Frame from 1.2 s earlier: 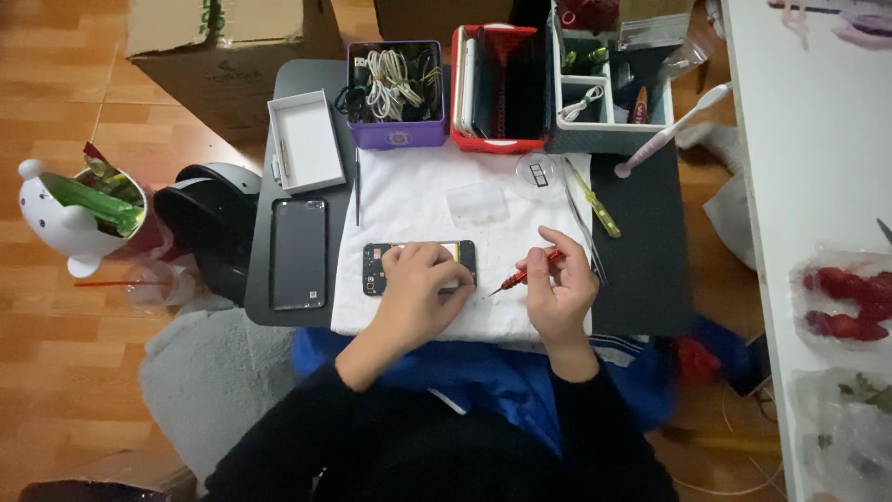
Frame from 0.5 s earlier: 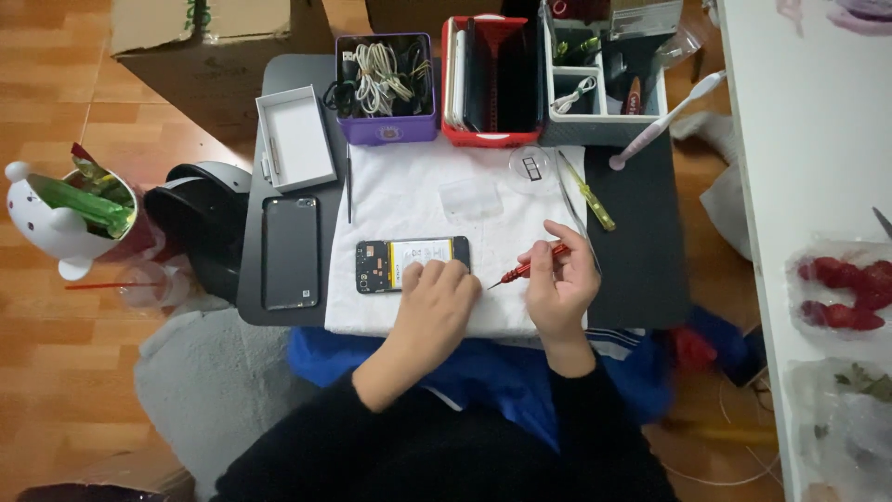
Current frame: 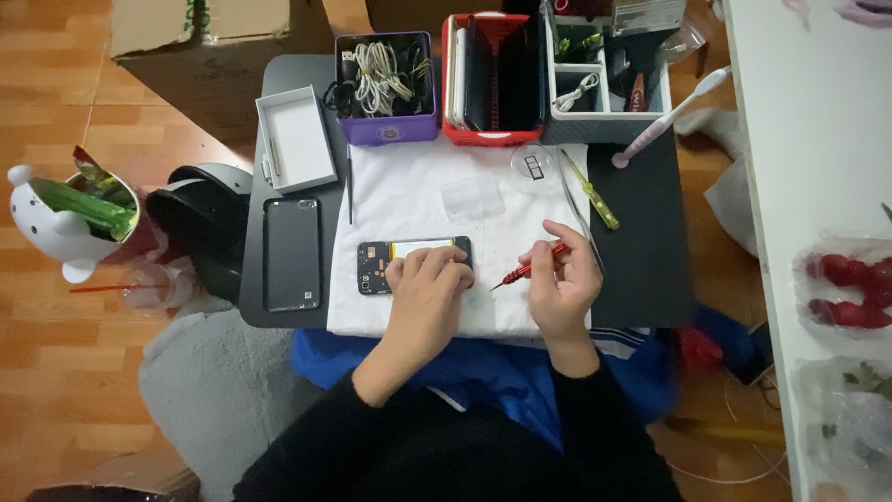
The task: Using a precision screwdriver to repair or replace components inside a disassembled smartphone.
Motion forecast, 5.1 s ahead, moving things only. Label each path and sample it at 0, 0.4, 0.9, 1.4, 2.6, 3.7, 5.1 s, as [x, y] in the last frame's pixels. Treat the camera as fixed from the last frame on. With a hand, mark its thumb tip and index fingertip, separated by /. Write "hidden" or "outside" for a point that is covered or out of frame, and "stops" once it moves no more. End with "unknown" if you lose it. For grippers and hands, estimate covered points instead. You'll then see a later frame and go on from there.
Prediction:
red precision screwdriver: [531, 266] [528, 266] [519, 266] [510, 264] hidden hidden hidden
right hand: [542, 242]/[547, 226] [540, 242]/[544, 224] [530, 248]/[537, 229] [516, 251]/[524, 239] [462, 262]/[454, 245] [478, 275]/[458, 244] [483, 272]/[466, 241]

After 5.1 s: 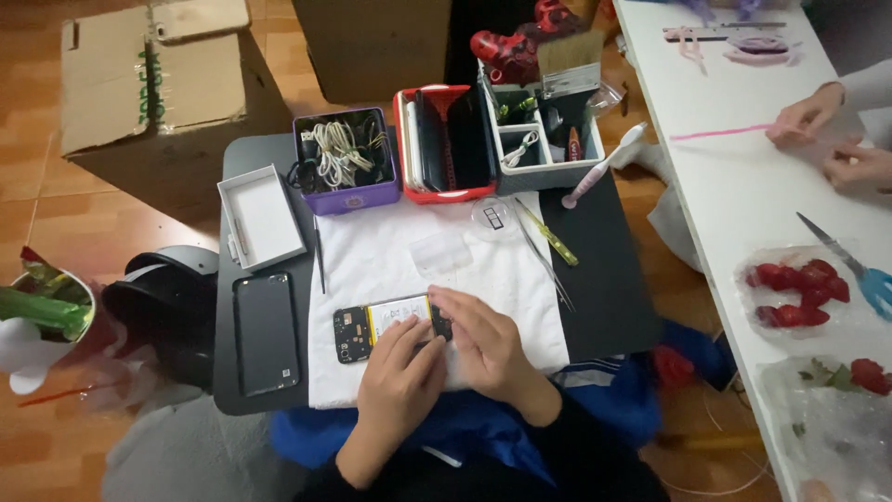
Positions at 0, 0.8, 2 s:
right hand: [457, 326]/[437, 298] [447, 323]/[445, 309] [455, 335]/[435, 324]

